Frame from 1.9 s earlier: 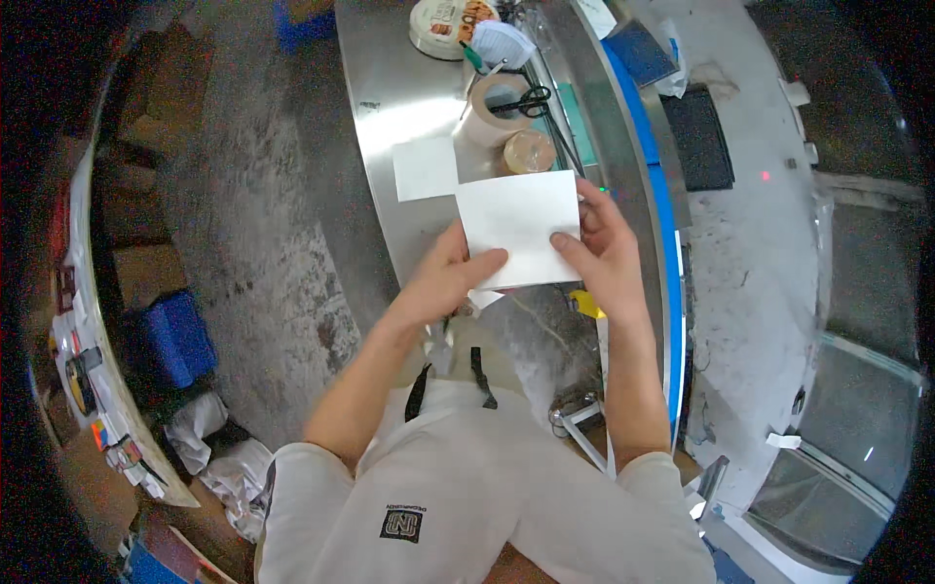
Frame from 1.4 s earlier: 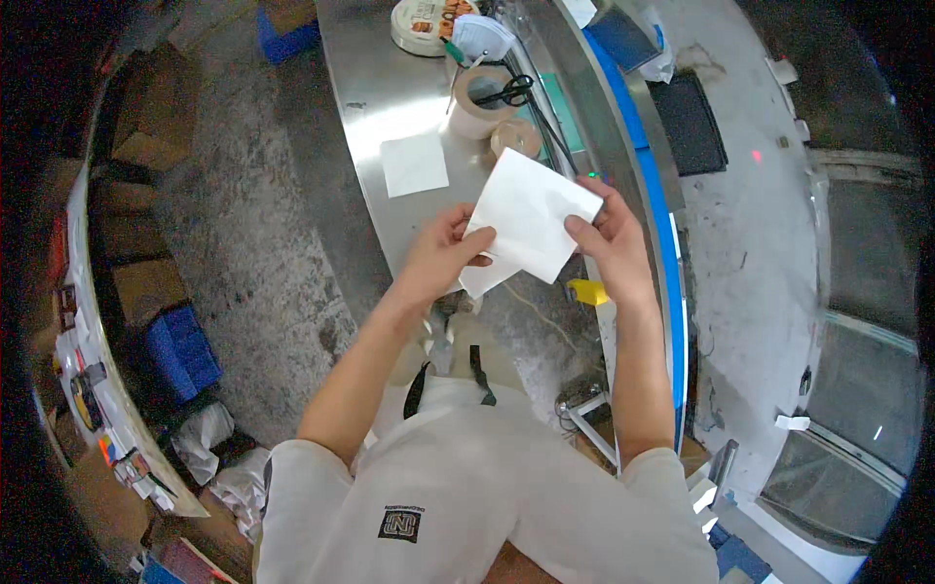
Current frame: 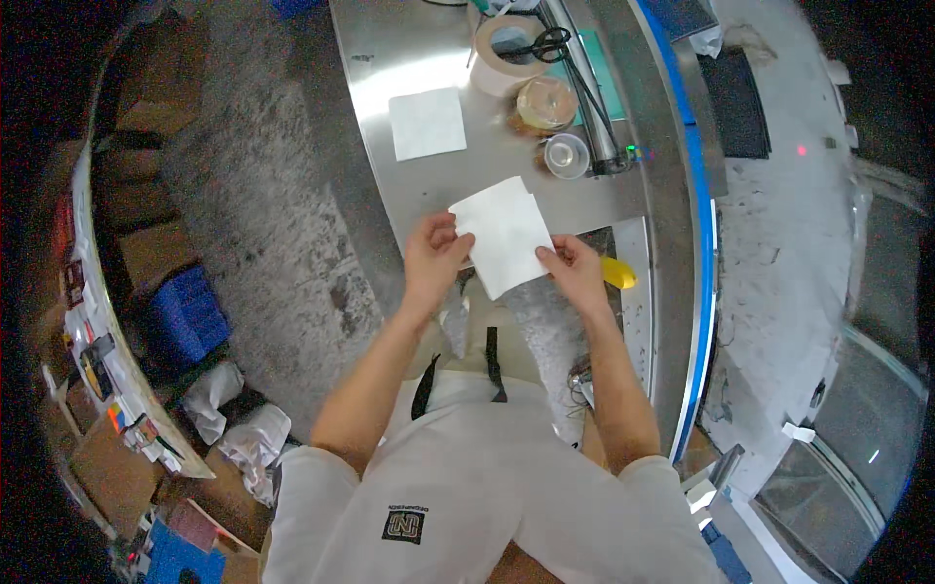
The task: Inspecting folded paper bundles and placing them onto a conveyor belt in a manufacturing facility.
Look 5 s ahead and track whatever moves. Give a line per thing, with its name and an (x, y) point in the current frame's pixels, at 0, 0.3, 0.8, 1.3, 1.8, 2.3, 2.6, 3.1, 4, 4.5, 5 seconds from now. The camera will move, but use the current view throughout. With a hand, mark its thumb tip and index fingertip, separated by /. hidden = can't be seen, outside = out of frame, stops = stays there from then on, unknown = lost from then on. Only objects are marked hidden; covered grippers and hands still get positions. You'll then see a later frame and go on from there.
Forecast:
white folded napkin stack: (503, 237) (502, 229) (498, 226) (502, 232) (644, 298) (701, 357) (697, 337) (668, 324) (671, 25) (628, 8) (642, 2)
left hand: (475, 240)/(460, 219) (470, 225)/(454, 207) (458, 221)/(446, 199) (499, 215)/(481, 201) (645, 335)/(628, 275) (725, 414)/(733, 340) (711, 364)/(705, 294) (662, 336)/(653, 255) (554, 158)/(533, 125) (586, 186)/(564, 164) (580, 192)/(553, 170)
right hand: (545, 251)/(548, 249) (542, 241)/(545, 233) (542, 239)/(553, 225) (509, 242)/(522, 237) (652, 313)/(620, 281) (708, 373)/(685, 328) (709, 356)/(676, 323) (688, 347)/(675, 307) (683, 35)/(679, 52) (656, 21)/(675, 37) (626, 4)/outside

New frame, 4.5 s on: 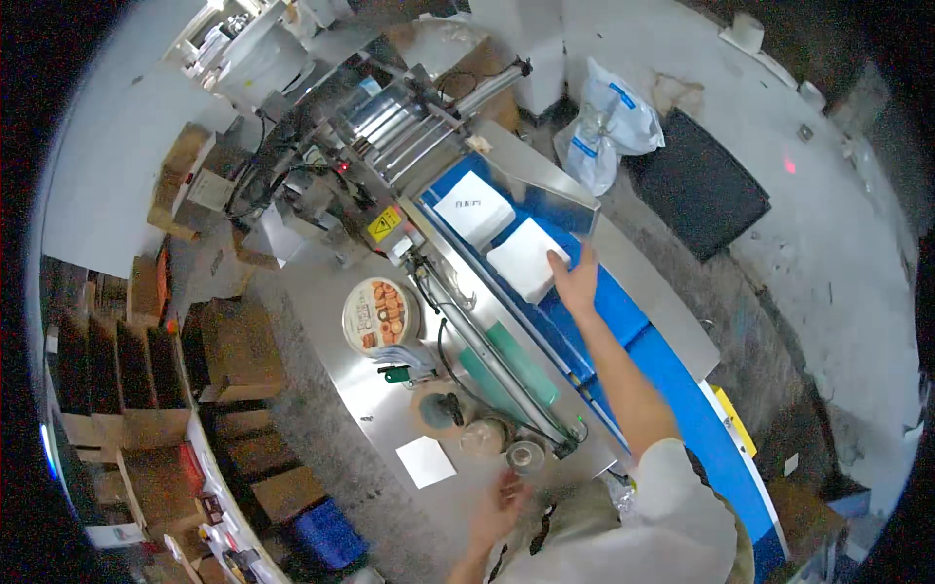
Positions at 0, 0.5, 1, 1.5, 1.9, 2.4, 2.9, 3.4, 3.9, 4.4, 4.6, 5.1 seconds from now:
white folded napkin stack: (527, 258) (526, 257) (540, 255) (554, 261) stops
left hand: (535, 491)/(522, 472) (535, 493)/(519, 474) (529, 509)/(512, 489) (570, 547)/(571, 524) outside/(622, 574) outside outside/(788, 573) outside/(790, 573) outside/(812, 581) outside unknown
right hand: (558, 250)/(592, 238) (516, 271)/(520, 233) (535, 293)/(533, 268) (677, 527)/(682, 516) outside outside outside outside unknown

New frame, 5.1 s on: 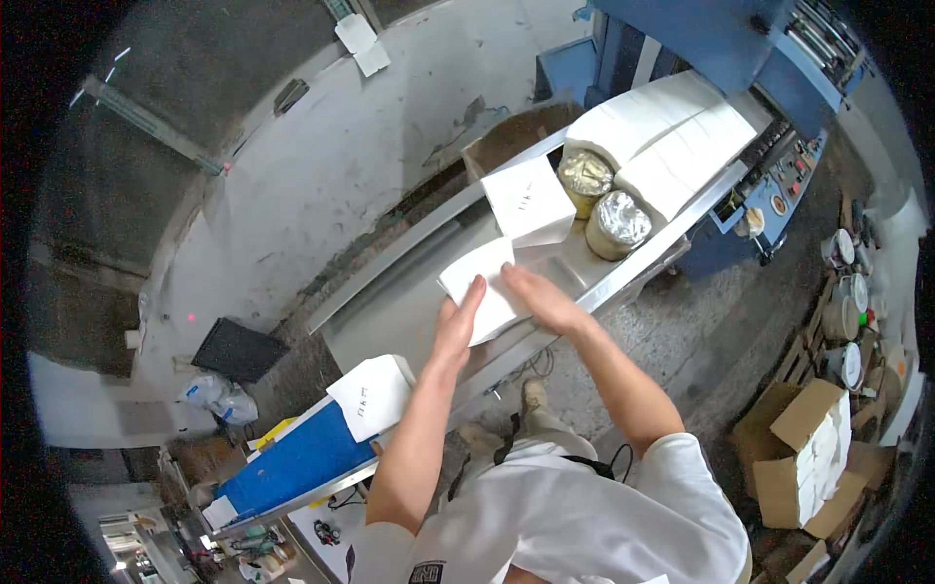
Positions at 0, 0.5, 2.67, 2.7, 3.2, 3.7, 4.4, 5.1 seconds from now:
white napkin stack with printed logo: (373, 396) (373, 396) (373, 396) (373, 396) (373, 396) (373, 396) (343, 412) (292, 567)
white folded napkin stack: (484, 291) (468, 319) (227, 502) stops
left hand: (482, 283)/(481, 279) (426, 326)/(447, 303) (307, 556)/(314, 556) (309, 555)/(318, 556) (316, 556)/(320, 553) (297, 523)/(298, 513) (356, 411)/(367, 399) (301, 563)/(305, 556)
right hand: (510, 270)/(503, 269) (514, 286)/(518, 252) (230, 499)/(234, 487) (232, 500)/(236, 487) (237, 481)/(243, 467) (291, 475)/(296, 458) (366, 409)/(383, 381) (299, 553)/(296, 532)

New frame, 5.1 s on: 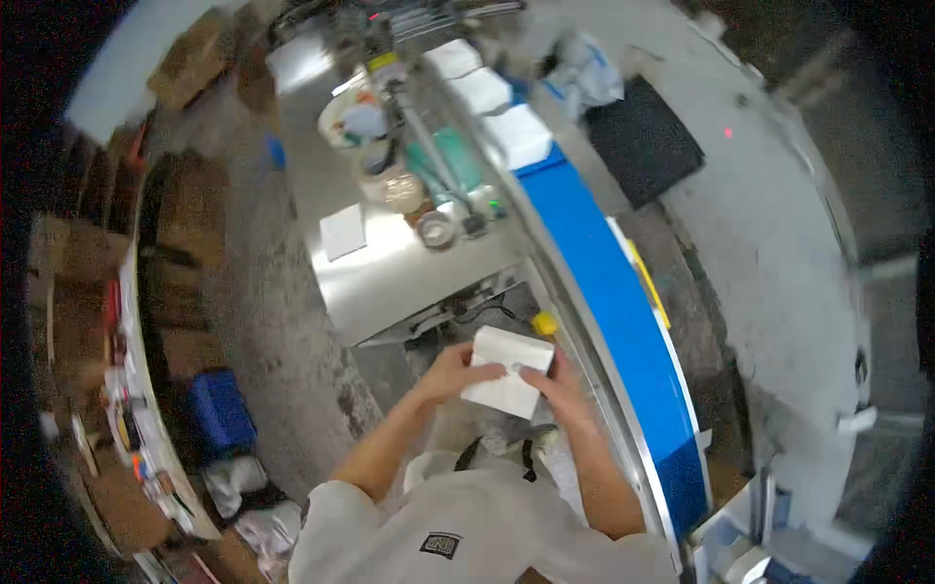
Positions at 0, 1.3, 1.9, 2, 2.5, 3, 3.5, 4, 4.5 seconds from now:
white napkin stack with printed logo: (507, 371) hidden hidden hidden (381, 265) stops
white napkin stack with printed logo: (752, 571) (752, 571) (754, 566) (753, 563) (737, 499) (705, 469) (748, 517) (741, 539) (742, 534)
left hand: (502, 370)/(501, 357) (674, 467)/(672, 458) (741, 478)/(737, 470) (744, 481)/(738, 471) (736, 489)/(729, 478) (705, 451)/(696, 435) (760, 506)/(751, 501) (747, 543)/(745, 526) (750, 539)/(749, 522)
right hand: (525, 370)/(543, 338) (750, 574)/(750, 579) (749, 569)/(749, 571) (748, 566)/(748, 566) (734, 513)/(746, 502) (722, 481)/(717, 456) (750, 530)/(740, 514) (733, 544)/(733, 537) (745, 534)/(735, 517)

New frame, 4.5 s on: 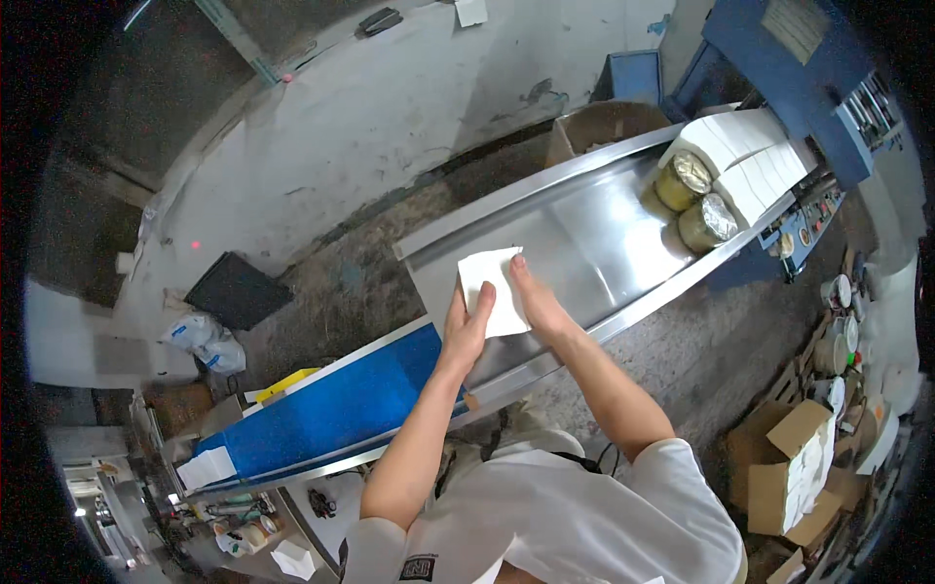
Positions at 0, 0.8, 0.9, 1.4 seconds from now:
white napkin stack with printed logo: (494, 292) (351, 421) (325, 451) (242, 481)
left hand: (490, 286)/(481, 274) (325, 444)/(337, 418) (320, 468)/(316, 446) (259, 525)/(261, 522)
right hand: (518, 262)/(507, 266) (358, 412)/(364, 386) (329, 440)/(332, 411) (238, 472)/(243, 454)

